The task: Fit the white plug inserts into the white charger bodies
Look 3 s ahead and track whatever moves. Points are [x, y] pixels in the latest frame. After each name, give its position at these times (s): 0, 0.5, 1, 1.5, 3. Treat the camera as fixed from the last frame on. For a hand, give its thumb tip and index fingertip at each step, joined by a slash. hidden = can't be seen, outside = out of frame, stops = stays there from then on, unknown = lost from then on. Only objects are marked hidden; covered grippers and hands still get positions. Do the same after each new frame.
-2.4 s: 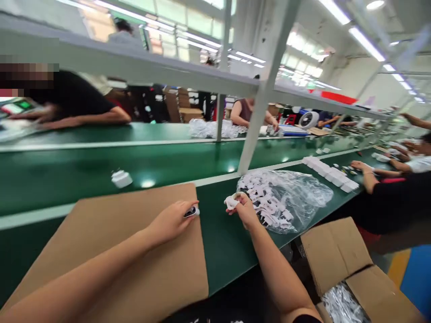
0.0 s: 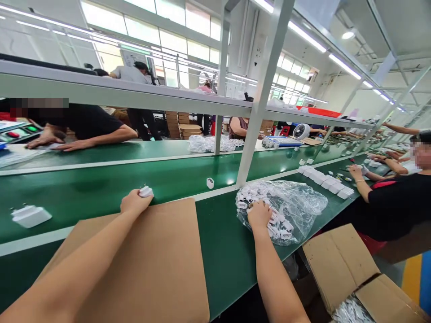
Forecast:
white charger body: [145, 192] [125, 198] stops
white charger body: [210, 183] [200, 183] [191, 219] [176, 240] [165, 244]
white plug insert: [145, 188] [123, 193] stops
white plug insert: hidden [251, 200] [223, 207] [177, 232] [152, 241]
left hand: [154, 194]/[142, 190] [206, 189]/[199, 177] [194, 227]/[202, 213] [188, 245]/[186, 238] [187, 245]/[185, 242]
right hand: [255, 210]/[252, 206] [252, 203]/[251, 201] [229, 208]/[230, 204] [197, 230]/[198, 223] [190, 235]/[181, 236]

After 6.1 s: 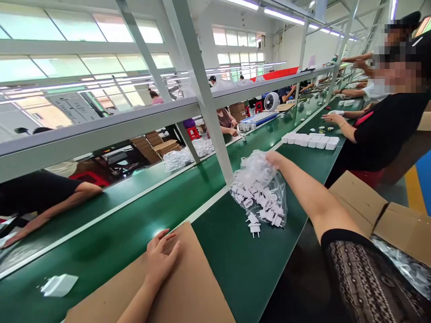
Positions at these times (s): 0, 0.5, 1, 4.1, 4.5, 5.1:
clear plastic bag: [260, 188] [257, 167] [252, 161] hidden hidden hidden
white charger body: hidden hidden hidden [190, 198] [190, 198] [195, 225]
left hand: [178, 240]/[176, 235] [176, 240]/[176, 236] [176, 239]/[177, 236] [118, 316]/[122, 313] [196, 205]/[181, 203] [189, 237]/[190, 231]
right hand: [257, 146]/[257, 149] [249, 122]/[253, 125] [236, 111]/[243, 112] unknown

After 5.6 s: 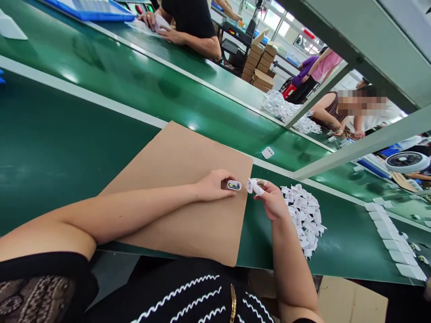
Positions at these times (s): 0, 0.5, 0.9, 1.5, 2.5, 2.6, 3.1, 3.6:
white charger body: [234, 185] [233, 188] [233, 189] [232, 188] [189, 117] stops
white charger body: [267, 153] [267, 153] [267, 153] [267, 153] [267, 153] [267, 153] [226, 180] [239, 188]
white plug insert: [252, 186] [240, 189] [240, 189] [239, 189] [191, 112] stops
white plug insert: hidden hidden hidden hidden [327, 199] [319, 202] [296, 193] [233, 173]
left hand: [235, 193]/[236, 184] [236, 193]/[235, 188] [235, 193]/[234, 189] [235, 193]/[233, 189] [221, 137]/[225, 118] [224, 141]/[229, 130] [240, 185]/[241, 178] [238, 194]/[239, 186]
right hand: [252, 187]/[251, 181] [241, 188]/[236, 179] [241, 187]/[234, 180] [242, 188]/[236, 188] [279, 193]/[279, 183] [269, 190]/[272, 180] [260, 185]/[263, 177] [250, 186]/[250, 180]

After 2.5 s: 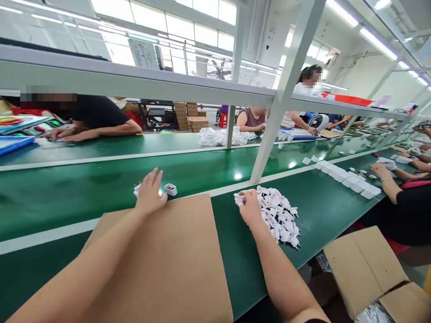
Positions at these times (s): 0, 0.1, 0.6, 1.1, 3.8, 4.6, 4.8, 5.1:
white charger body: [170, 189] [170, 189] [189, 226] [178, 235] [97, 196] stops
white plug insert: [239, 199] [231, 206] [201, 218] [156, 235] [88, 196] stops
white plug insert: hidden hidden hidden hidden hidden [216, 211] [208, 221] [200, 232]
white plug insert: hidden hidden hidden hidden hidden [195, 250] [195, 250] [211, 246]
left hand: [166, 191]/[161, 174] [172, 193]/[174, 180] [202, 224]/[202, 216] [203, 234]/[202, 226] [149, 260]/[148, 235] [146, 260]/[149, 236] [154, 273]/[157, 247] [203, 259]/[207, 246]
right hand: [243, 204]/[238, 196] [232, 208]/[230, 198] [216, 213]/[217, 203] [205, 221]/[204, 214] [255, 197]/[254, 193] [224, 213]/[220, 210] [214, 226]/[212, 222] [203, 239]/[201, 221]

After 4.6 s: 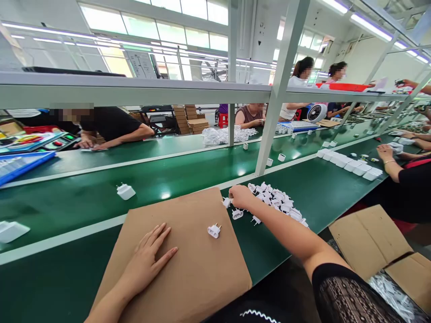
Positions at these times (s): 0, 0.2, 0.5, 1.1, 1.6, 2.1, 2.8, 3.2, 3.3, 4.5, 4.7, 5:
white charger body: [269, 161] [269, 161] [269, 161] [269, 161] [269, 161] [230, 173] [202, 223] [200, 225] [200, 225] [203, 224] [205, 224] [210, 217]
white plug insert: [227, 202] [221, 210] [213, 219] [219, 212] [231, 204] [240, 193] [212, 218] [211, 219] [212, 219] [213, 220] [213, 220] [213, 213]
white plug insert: [214, 231] [214, 231] [227, 229] [234, 225] [239, 221] stops
left hand: [172, 245]/[171, 227] [180, 254]/[179, 234] [221, 240]/[223, 231] [226, 182]/[223, 182] [249, 172]/[248, 161] [231, 179]/[229, 175] [217, 223]/[213, 222] [216, 224]/[211, 226] [216, 224]/[211, 226] [217, 224]/[213, 226] [217, 224]/[214, 223] [215, 218]/[213, 211]
right hand: [235, 202]/[231, 201] [227, 213]/[225, 210] [219, 223]/[216, 209] [226, 212]/[223, 206] [233, 198]/[235, 193] [243, 191]/[245, 190] [219, 214]/[210, 214] [217, 215]/[207, 219] [219, 215]/[209, 219] [216, 217]/[208, 212] [211, 218]/[210, 211] [240, 194]/[237, 189]

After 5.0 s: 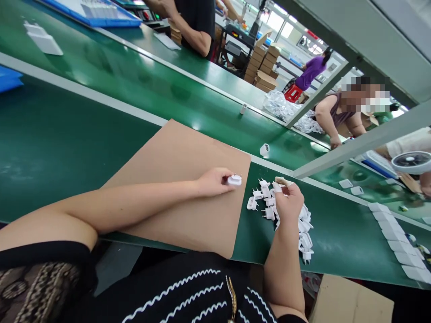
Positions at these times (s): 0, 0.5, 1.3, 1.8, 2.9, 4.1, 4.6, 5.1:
white charger body: [233, 181] [220, 127] [198, 119] [198, 119] [198, 119] hidden hidden hidden
white charger body: [265, 150] [265, 150] [244, 168] [229, 188] [220, 187] [240, 170] [245, 154] [251, 137]
white plug insert: [236, 179] [220, 123] [199, 114] [199, 114] [199, 114] hidden hidden hidden
white plug insert: hidden [271, 181] [263, 183] [242, 189] [230, 189] [233, 164] [241, 150] [252, 132]
white plug insert: [253, 204] [253, 204] [253, 204] hidden hidden hidden [253, 192] [258, 196]
left hand: [237, 186]/[238, 178] [225, 133]/[218, 120] [241, 171]/[250, 164] [231, 196]/[233, 190] [232, 194]/[230, 193] [233, 178]/[229, 172] unknown
right hand: [273, 185]/[273, 178] [269, 182]/[274, 174] [261, 182]/[263, 177] [241, 188]/[243, 182] [237, 188]/[229, 186] [242, 208]/[243, 195] [244, 191]/[247, 186] [243, 200]/[244, 185]

